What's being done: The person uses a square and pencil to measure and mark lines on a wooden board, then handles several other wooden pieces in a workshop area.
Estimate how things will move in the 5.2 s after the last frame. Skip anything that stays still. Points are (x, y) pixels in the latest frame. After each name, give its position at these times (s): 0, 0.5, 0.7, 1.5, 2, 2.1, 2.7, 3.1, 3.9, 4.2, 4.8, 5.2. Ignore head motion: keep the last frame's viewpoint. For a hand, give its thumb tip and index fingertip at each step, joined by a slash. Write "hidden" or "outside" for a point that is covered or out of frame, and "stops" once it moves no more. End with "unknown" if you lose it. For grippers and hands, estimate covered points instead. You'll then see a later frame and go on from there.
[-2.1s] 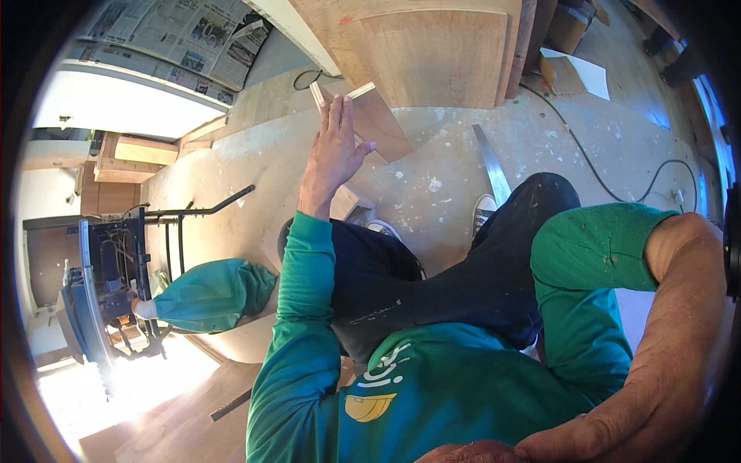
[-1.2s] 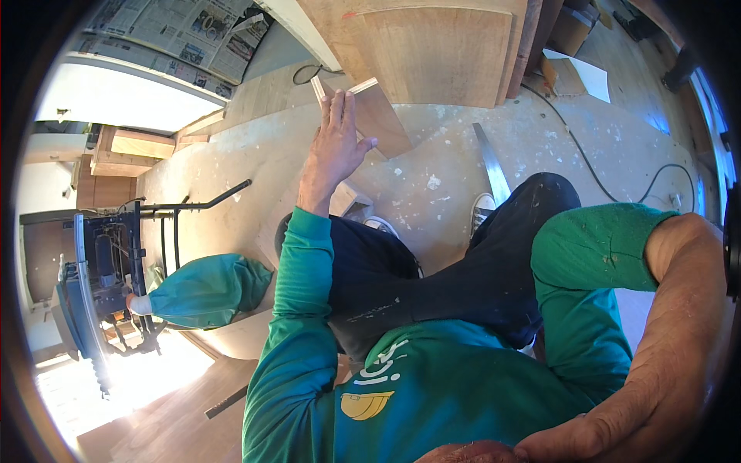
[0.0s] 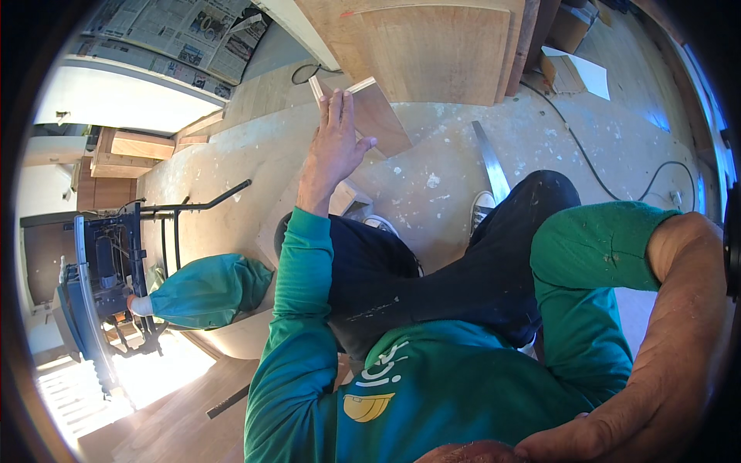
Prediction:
L-shaped plywood corner piece: (365, 116) (363, 114) (363, 114) (363, 114) (363, 114) (363, 114) (363, 114) (363, 114) (363, 115) (363, 115) (348, 108) (333, 115)
left hand: (370, 137)/(346, 94) (307, 141)/(291, 130) (328, 145)/(319, 133) (334, 149)/(325, 136) (358, 163)/(350, 140) (396, 174)/(392, 136) (400, 156)/(390, 117) (374, 147)/(363, 147) (337, 103)/(332, 93) (335, 101)/(330, 88) (298, 92)/(291, 82) (269, 114)/(261, 106)
right hand: (575, 448)/outside (583, 447)/outside (581, 445)/outside (586, 437)/outside (595, 431)/(557, 462) (594, 432)/outside (601, 427)/(561, 461) (610, 415)/(572, 453) (618, 410)/(576, 453) (621, 406)/(582, 451) (625, 393)/(582, 443) (631, 385)/(594, 435)

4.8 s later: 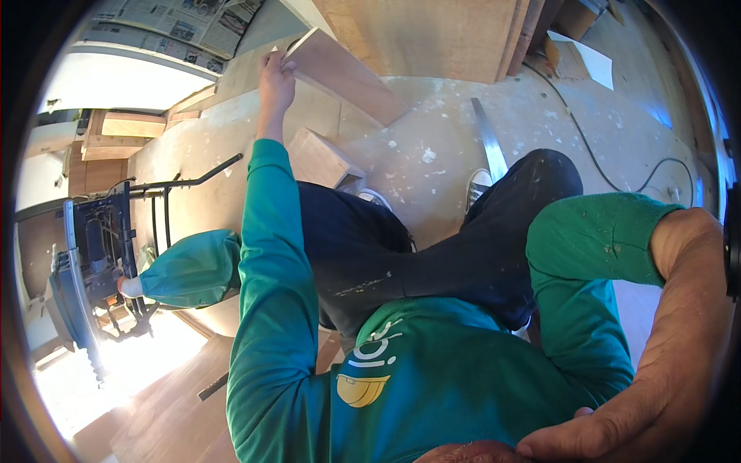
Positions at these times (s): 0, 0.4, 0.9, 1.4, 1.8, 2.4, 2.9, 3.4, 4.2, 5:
L-shaped plywood corner piece: (344, 79) (328, 87) (326, 90) (330, 92) (333, 96) (336, 98) (346, 93) (341, 95) stops
left hand: (292, 62)/(286, 53) (261, 85)/(254, 78) (260, 90)/(251, 82) (290, 67)/(291, 59) (305, 69)/(310, 54) (309, 71)/(316, 57) (314, 70)/(319, 57) (318, 71)/(322, 59) (314, 69)/(317, 57) (330, 69)/(319, 43)
right hand: (628, 386)/(585, 437) (634, 377)/(596, 428) (636, 364)/(602, 416) (638, 350)/(601, 411) (639, 338)/(601, 403) (642, 326)/(605, 395) unknown

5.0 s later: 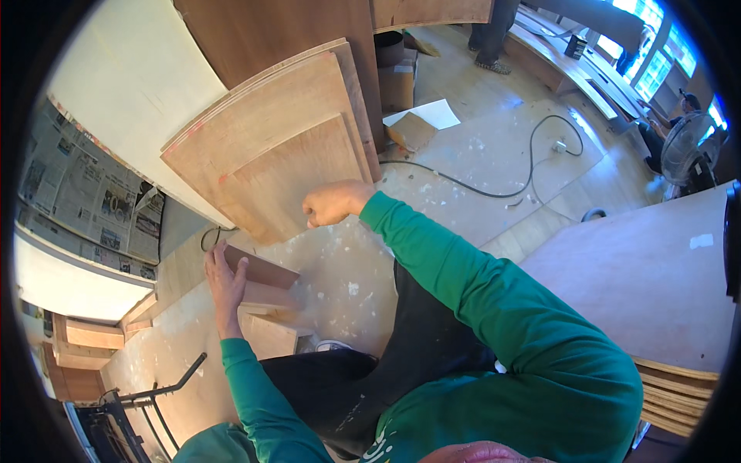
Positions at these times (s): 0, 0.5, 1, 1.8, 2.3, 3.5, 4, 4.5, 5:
right hand: (316, 226)/(319, 218) (328, 225)/(332, 215) (327, 223)/(335, 215) (328, 225)/(334, 218) (324, 226)/(333, 218) (324, 230)/(331, 222) stops

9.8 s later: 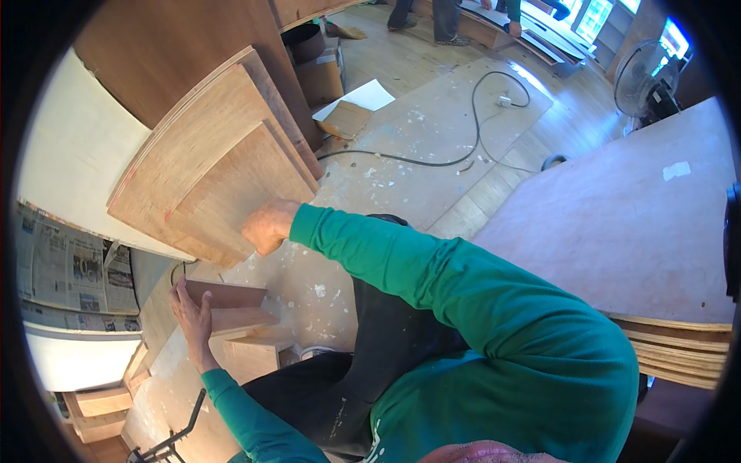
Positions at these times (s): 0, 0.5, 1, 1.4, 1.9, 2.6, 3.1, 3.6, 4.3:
left hand: (205, 296)/(182, 276) (205, 295)/(183, 276) (206, 296)/(183, 276) (205, 296)/(183, 277) (206, 296)/(183, 275) (185, 294)/(169, 292) stops

